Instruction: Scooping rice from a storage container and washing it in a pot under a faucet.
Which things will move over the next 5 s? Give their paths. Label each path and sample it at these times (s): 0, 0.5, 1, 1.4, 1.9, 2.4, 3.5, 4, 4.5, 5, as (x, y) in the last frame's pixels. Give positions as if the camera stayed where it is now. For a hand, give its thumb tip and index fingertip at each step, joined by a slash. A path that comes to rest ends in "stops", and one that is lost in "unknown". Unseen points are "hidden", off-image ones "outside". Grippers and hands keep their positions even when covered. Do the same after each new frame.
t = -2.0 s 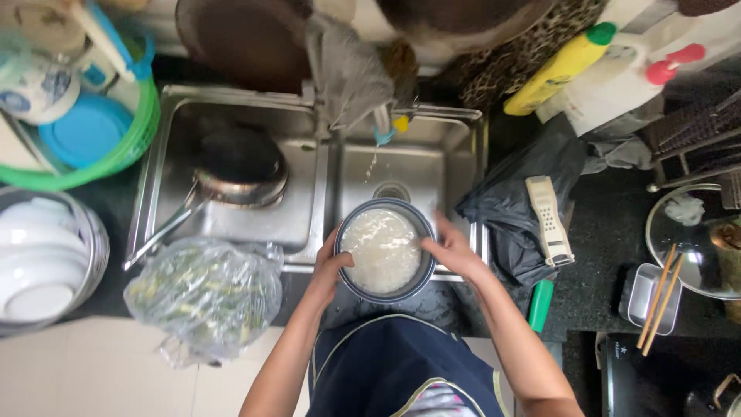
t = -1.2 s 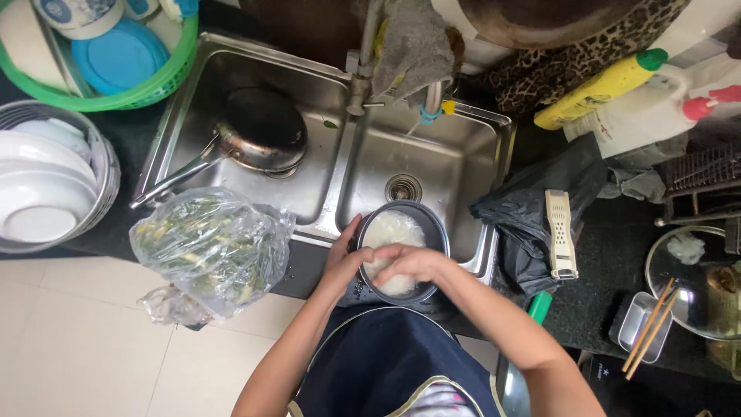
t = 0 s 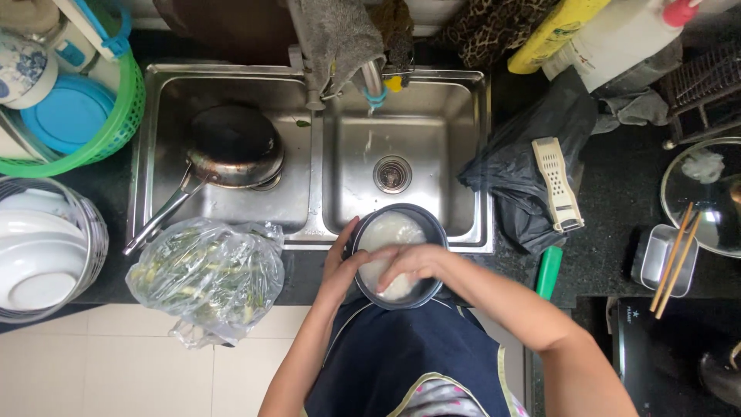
left hand: (365, 256)/(357, 219) (362, 259)/(355, 221) (366, 259)/(357, 220) (372, 242)/(360, 219) stops
right hand: (381, 286)/(367, 262) (366, 259)/(375, 261) (385, 259)/(378, 243) (377, 279)/(374, 266) (368, 276)/(372, 265) (387, 291)/(375, 268) (386, 269)/(381, 252) (375, 261)/(377, 262) (377, 269)/(376, 258) (387, 292)/(373, 269)

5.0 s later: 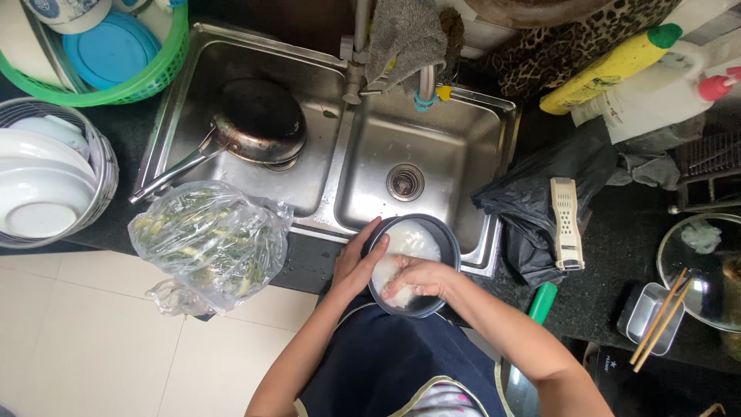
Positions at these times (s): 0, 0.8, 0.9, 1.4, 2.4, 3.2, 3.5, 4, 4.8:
right hand: (387, 293)/(375, 269) (385, 263)/(387, 249) (388, 264)/(391, 246) (387, 288)/(375, 271) (396, 287)/(389, 261) (376, 280)/(383, 273) (389, 266)/(391, 247) (388, 295)/(376, 273) (388, 285)/(382, 248)

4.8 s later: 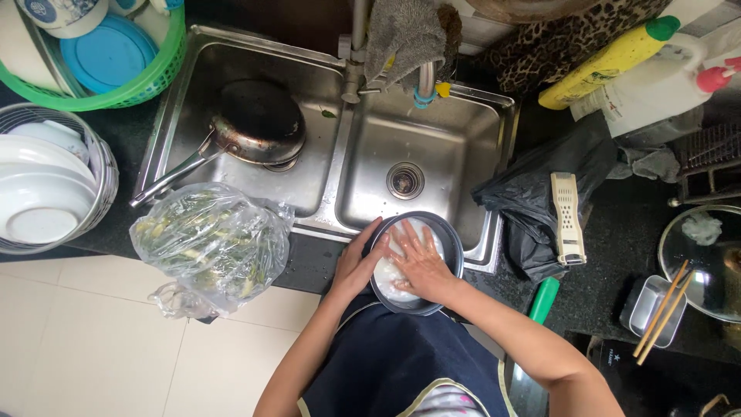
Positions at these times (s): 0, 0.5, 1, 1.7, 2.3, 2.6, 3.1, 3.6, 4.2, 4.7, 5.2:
dark rice cooker pot: (416, 263) (415, 261) (415, 262) (416, 262) (387, 214) (373, 196) (370, 191) (367, 189) (367, 186) stops
left hand: (386, 237)/(378, 218) (387, 235)/(378, 217) (388, 238)/(379, 218) (383, 270)/(373, 227) (367, 233)/(339, 201) (364, 214)/(322, 188) (368, 207)/(316, 180) (370, 204)/(314, 179) (374, 202)/(316, 174) (376, 202)/(319, 169) (380, 201)/(322, 165)
right hand: (390, 284)/(384, 247) (392, 277)/(385, 254) (389, 270)/(388, 250) (386, 278)/(382, 244) (427, 212)/(427, 206) (415, 219)/(414, 217) (399, 223)/(393, 227) (396, 222)/(393, 229) stops

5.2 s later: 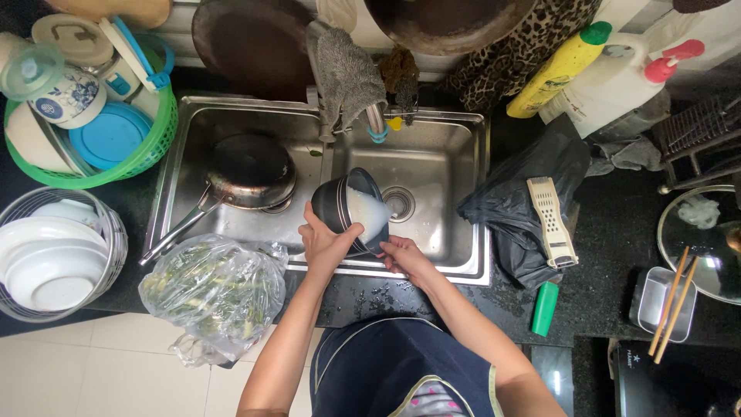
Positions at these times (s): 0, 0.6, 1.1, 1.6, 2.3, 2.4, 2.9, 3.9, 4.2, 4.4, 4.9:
dark rice cooker pot: (351, 212) (351, 212) (352, 210) (362, 213) (375, 189) (377, 186) (368, 190) (369, 194) (364, 194) (363, 197) (368, 213)
left hand: (361, 229)/(304, 202) (364, 229)/(307, 199) (346, 226)/(303, 209) (345, 234)/(332, 219) (360, 207)/(342, 192) (360, 205)/(344, 191) (354, 213)/(333, 189) (351, 212)/(338, 199) (349, 211)/(335, 201) (349, 215)/(337, 203) (347, 238)/(328, 213)
right hand: (381, 244)/(379, 252) (380, 245)/(377, 250) (389, 236)/(384, 238) (352, 165)/(352, 142) (339, 157)/(343, 143) (345, 159)/(346, 148) (381, 160)/(376, 162) (351, 166)/(344, 158) (349, 151)/(344, 144) (352, 140)/(349, 140) (373, 199)/(368, 194)

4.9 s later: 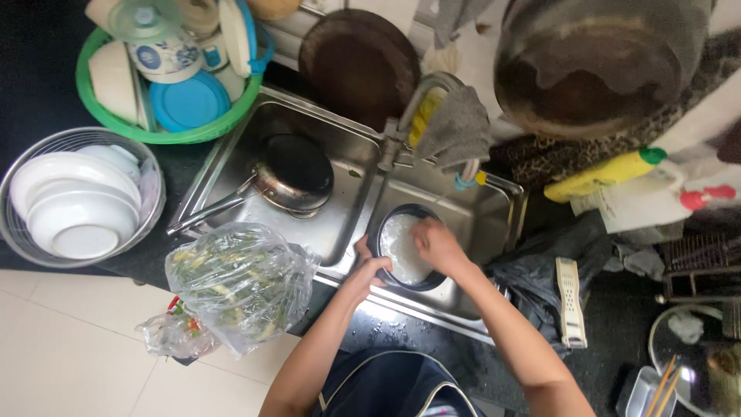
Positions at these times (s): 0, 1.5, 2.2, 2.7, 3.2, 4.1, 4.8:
dark rice cooker pot: (411, 248) (427, 303) (420, 301) (425, 297) (430, 297) (431, 305) (423, 296)
left hand: (389, 266)/(368, 236) (388, 317)/(387, 277) (385, 313)/(374, 273) (389, 312)/(381, 274) (394, 311)/(381, 274) (391, 322)/(386, 277) (382, 315)/(378, 274)
right hand: (421, 236)/(415, 230) (419, 283)/(418, 274) (410, 317)/(404, 302) (394, 309)/(392, 300) (409, 332)/(398, 324) (399, 306)/(394, 290) (411, 319)/(393, 291)

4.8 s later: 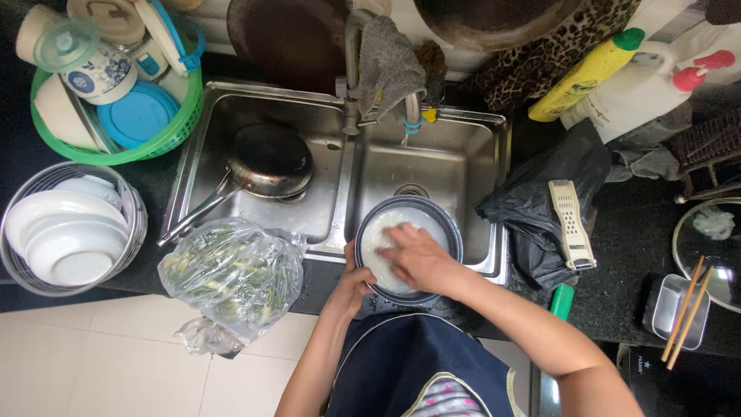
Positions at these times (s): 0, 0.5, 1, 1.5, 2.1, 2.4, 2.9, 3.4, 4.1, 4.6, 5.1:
dark rice cooker pot: (409, 249) (411, 251) (404, 242) (382, 227) (369, 215) (367, 214) stops
left hand: (370, 276)/(362, 238) (373, 274)/(364, 238) (371, 266)/(355, 229) (362, 250)/(334, 219) (363, 234)/(318, 213) (364, 231)/(317, 211) (364, 229)/(316, 211) (366, 229)/(315, 211) (369, 225)/(315, 206) (372, 223)/(317, 202) (375, 221)/(320, 198)
right hand: (396, 274)/(373, 250) (402, 280)/(379, 249) (408, 241)/(407, 240) (447, 224)/(442, 215) (401, 249)/(393, 246) (400, 246)/(392, 248) stops

